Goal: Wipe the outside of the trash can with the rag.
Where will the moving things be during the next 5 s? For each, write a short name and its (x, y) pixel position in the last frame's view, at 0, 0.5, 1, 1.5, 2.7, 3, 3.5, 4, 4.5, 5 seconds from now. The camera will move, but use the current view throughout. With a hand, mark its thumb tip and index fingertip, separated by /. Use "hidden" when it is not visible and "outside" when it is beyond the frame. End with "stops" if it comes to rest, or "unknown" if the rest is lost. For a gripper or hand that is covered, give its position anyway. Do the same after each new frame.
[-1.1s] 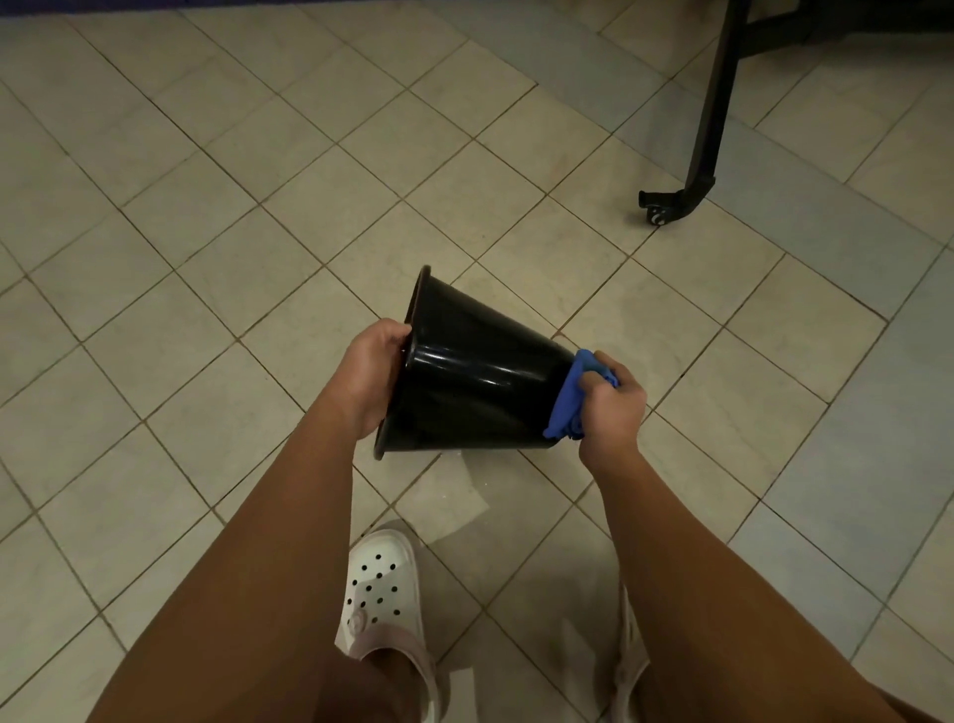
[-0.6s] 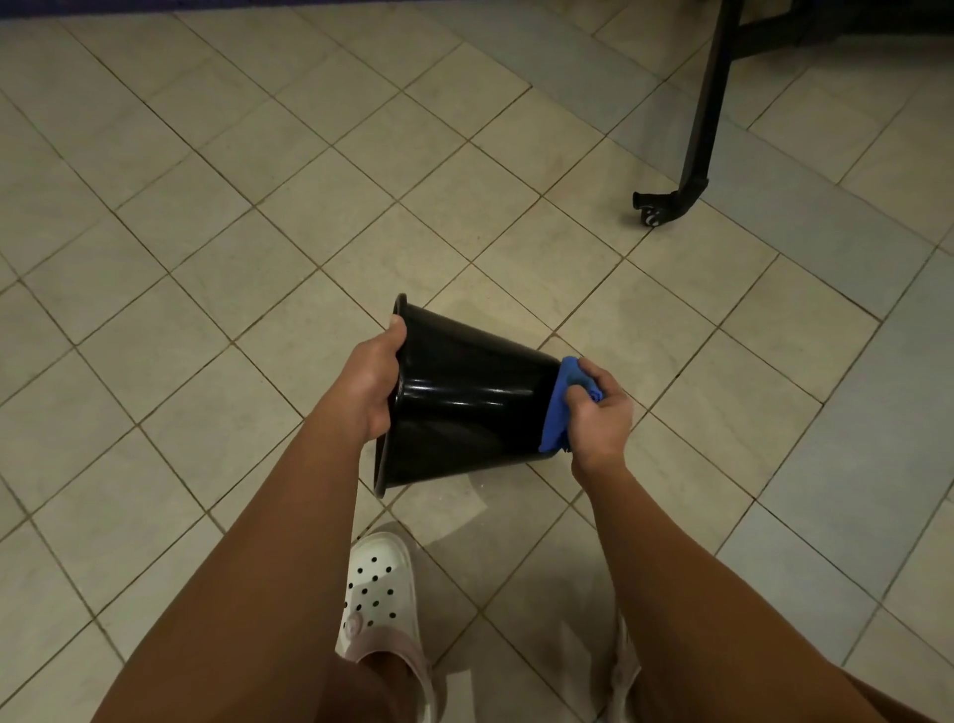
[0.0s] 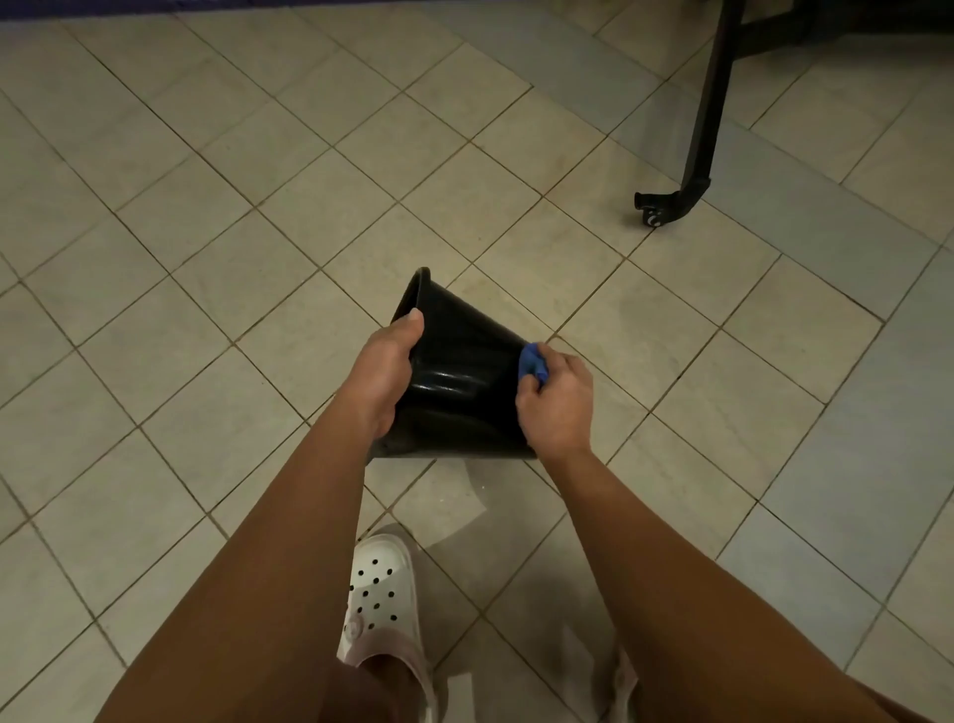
black plastic trash can: (465, 380) (483, 396) (486, 397) (482, 394) (477, 392) (463, 385) (467, 421) (473, 405) (444, 398) (417, 364)
blue rag: (532, 364) (461, 365) (447, 381) (434, 396) (583, 400) (571, 406) (474, 348) (535, 369) (543, 417) (550, 439)
left hand: (419, 313)/(437, 335) (419, 310)/(455, 343) (420, 315)/(459, 347) (411, 313)/(453, 348) (429, 341)/(454, 351) (422, 311)/(450, 328) (434, 319)/(465, 333) (439, 315)/(466, 325) (429, 312)/(442, 309) (422, 338)/(441, 322)
right hand: (531, 370)/(542, 338) (466, 373)/(455, 345) (458, 382)/(439, 364) (448, 394)/(424, 384) (593, 383)/(585, 379) (576, 386)/(571, 377) (482, 357)/(468, 326) (537, 346)/(526, 330) (554, 395)/(543, 390) (556, 414)/(560, 419)

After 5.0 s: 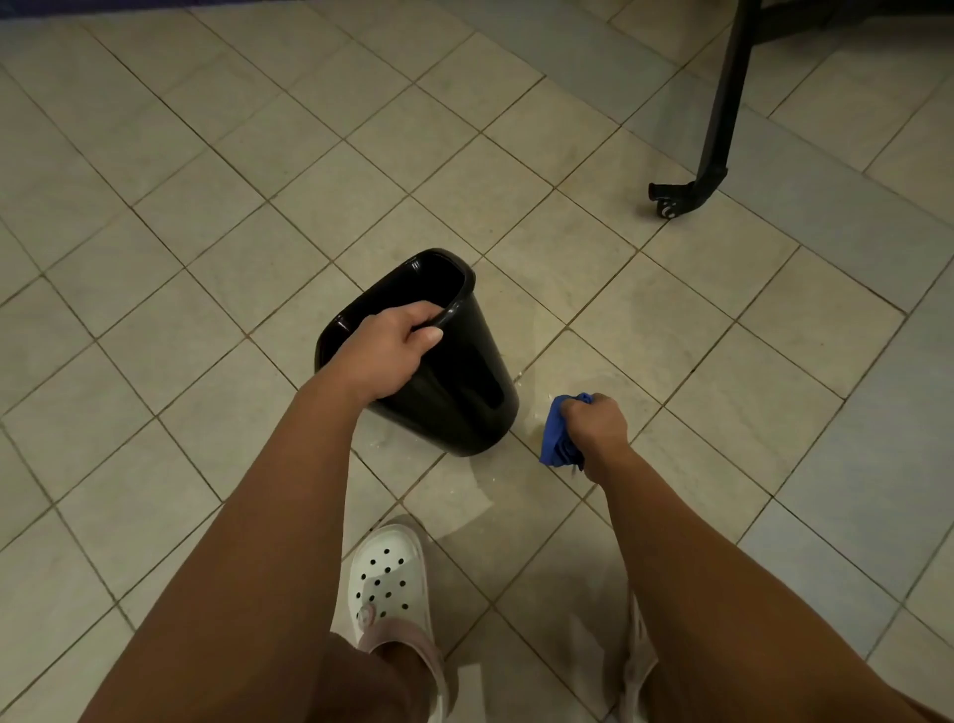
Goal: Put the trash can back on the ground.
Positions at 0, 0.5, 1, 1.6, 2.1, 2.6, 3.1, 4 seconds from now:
black plastic trash can: (429, 355) (406, 344) (391, 360) (396, 371) stops
blue rag: (562, 431) (553, 425) (567, 432) (584, 426) (582, 408) (541, 361) (542, 335) (558, 405)
left hand: (434, 329)/(453, 312) (433, 364)/(439, 336) (419, 432)/(429, 408) (424, 468)/(439, 441) (447, 459)/(451, 436) (487, 336)/(492, 336) (509, 312)/(526, 315) (543, 419)/(535, 397)
right hand: (568, 406)/(572, 411) (560, 401)/(561, 405) (571, 407)/(575, 411) (589, 404)/(592, 405) (588, 390)/(589, 389) (553, 340)/(537, 323) (578, 304)/(563, 314) (572, 420)/(582, 404)

